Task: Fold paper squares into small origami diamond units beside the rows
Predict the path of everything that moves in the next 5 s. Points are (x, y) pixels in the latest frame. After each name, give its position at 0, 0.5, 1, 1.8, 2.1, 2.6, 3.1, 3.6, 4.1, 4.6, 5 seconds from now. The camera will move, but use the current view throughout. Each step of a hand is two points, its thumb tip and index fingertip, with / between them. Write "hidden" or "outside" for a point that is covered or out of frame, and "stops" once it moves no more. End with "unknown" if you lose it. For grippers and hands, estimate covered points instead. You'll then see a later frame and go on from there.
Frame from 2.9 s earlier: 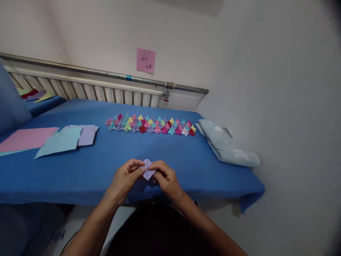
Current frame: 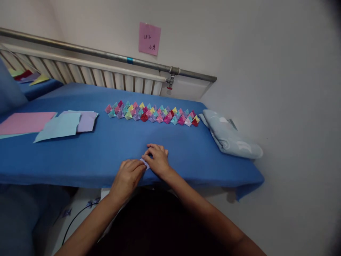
left hand: (145, 169)/(149, 167) (143, 169)/(149, 166) (141, 173)/(147, 167) (142, 168)/(144, 165) (142, 165)/(143, 165) (140, 160)/(140, 162) (141, 158)/(139, 161) (141, 157)/(138, 160) (141, 158)/(141, 157) (139, 166)/(147, 163) (146, 157)/(148, 161)
right hand: (143, 154)/(144, 157) (144, 170)/(140, 162) (145, 171)/(143, 160) (147, 169)/(145, 164) (147, 169)/(146, 165) (150, 163)/(149, 164) (151, 160)/(150, 163) (151, 160)/(152, 162) (149, 161)/(152, 162) (152, 161)/(153, 161) (157, 160)/(158, 155)

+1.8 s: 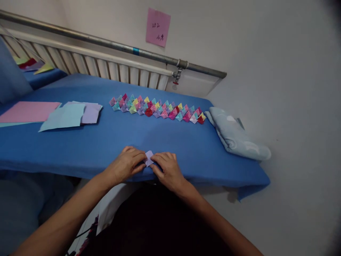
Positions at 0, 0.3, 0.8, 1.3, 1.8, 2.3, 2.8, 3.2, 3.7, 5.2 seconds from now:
left hand: (146, 163)/(147, 160) (145, 160)/(147, 160) (144, 155)/(144, 157) (145, 153)/(143, 155) (145, 152)/(142, 155) (145, 153)/(144, 152) (142, 160)/(151, 158) (150, 153)/(151, 156) (146, 155)/(144, 153) (147, 165)/(153, 162)
right hand: (150, 164)/(148, 159) (151, 164)/(150, 160) (154, 158)/(152, 159) (155, 155)/(154, 159) (155, 156)/(155, 158) (153, 156)/(156, 157) (156, 157)/(156, 157) (161, 156)/(162, 151) (163, 154)/(163, 151) (158, 166)/(151, 161)

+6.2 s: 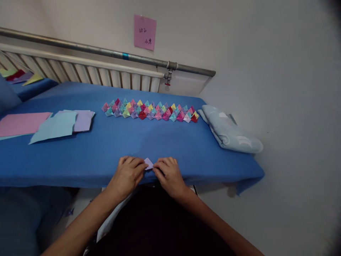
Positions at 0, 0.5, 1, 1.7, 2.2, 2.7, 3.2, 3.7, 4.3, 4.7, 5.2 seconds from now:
left hand: (143, 168)/(149, 166) (144, 168)/(149, 165) (144, 162)/(146, 163) (142, 161)/(145, 157) (143, 161)/(146, 158) (141, 171)/(152, 167) (140, 172)/(153, 167) (133, 174)/(144, 166) (134, 175)/(142, 166) (138, 167)/(144, 161) (147, 165)/(148, 164)
right hand: (154, 167)/(152, 168) (154, 167)/(153, 169) (154, 164)/(155, 167) (155, 162)/(155, 166) (154, 163)/(156, 166) (153, 163)/(158, 165) (149, 162)/(144, 162) (145, 163)/(144, 162) (145, 163)/(145, 163) (147, 163)/(145, 162) (163, 154)/(162, 152)

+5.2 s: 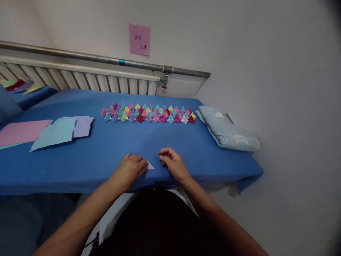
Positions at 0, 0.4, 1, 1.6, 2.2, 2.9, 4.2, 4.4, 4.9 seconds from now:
folded lavender paper: (149, 166) (149, 163) (150, 155) (149, 161) (148, 164) (149, 170) (143, 170) stops
left hand: (146, 168)/(147, 167) (146, 164)/(144, 166) (147, 157)/(150, 153) (148, 157)/(147, 157) (149, 169)/(146, 159) (150, 173)/(145, 183) (140, 166)/(139, 167) (139, 169)/(142, 171) (140, 174)/(141, 171)
right hand: (161, 156)/(160, 154) (162, 157)/(161, 154) (151, 158)/(150, 155) (153, 160)/(148, 159) (148, 163)/(149, 164) (150, 163)/(152, 169) (147, 172)/(143, 172) stops

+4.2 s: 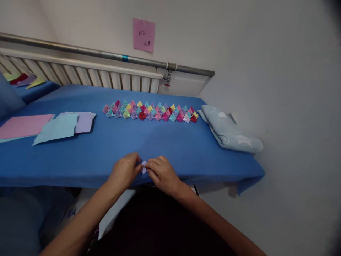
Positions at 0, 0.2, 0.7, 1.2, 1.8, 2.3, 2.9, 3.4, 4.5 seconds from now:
left hand: (141, 164)/(140, 165) (140, 166)/(143, 169) (141, 171)/(142, 168) (142, 170)/(143, 168) (141, 167)/(142, 166) (142, 163)/(140, 165) (141, 162)/(139, 163) (136, 173)/(144, 164) (141, 163)/(139, 165)
right hand: (148, 170)/(144, 169) (147, 172)/(143, 168) (147, 170)/(143, 168) (146, 170)/(144, 169) (148, 168)/(146, 169) (149, 164)/(149, 168) (148, 162)/(150, 166) (146, 163)/(151, 165) (151, 163)/(152, 164)

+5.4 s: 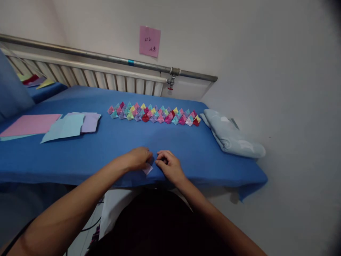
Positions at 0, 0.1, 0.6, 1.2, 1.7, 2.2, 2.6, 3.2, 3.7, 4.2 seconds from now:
folded lavender paper: (148, 169) (147, 170) (150, 158) (150, 168) stops
left hand: (146, 166)/(148, 165) (145, 166)/(145, 164) (148, 159)/(146, 155) (147, 171)/(150, 171) stops
right hand: (158, 161)/(157, 162) (158, 161)/(158, 162) (151, 160)/(151, 162) (153, 173)/(149, 170) (155, 173)/(152, 172) (154, 172)/(151, 171) (154, 173)/(150, 171) (155, 176)/(150, 172) (155, 173)/(153, 167) (154, 174)/(151, 168)

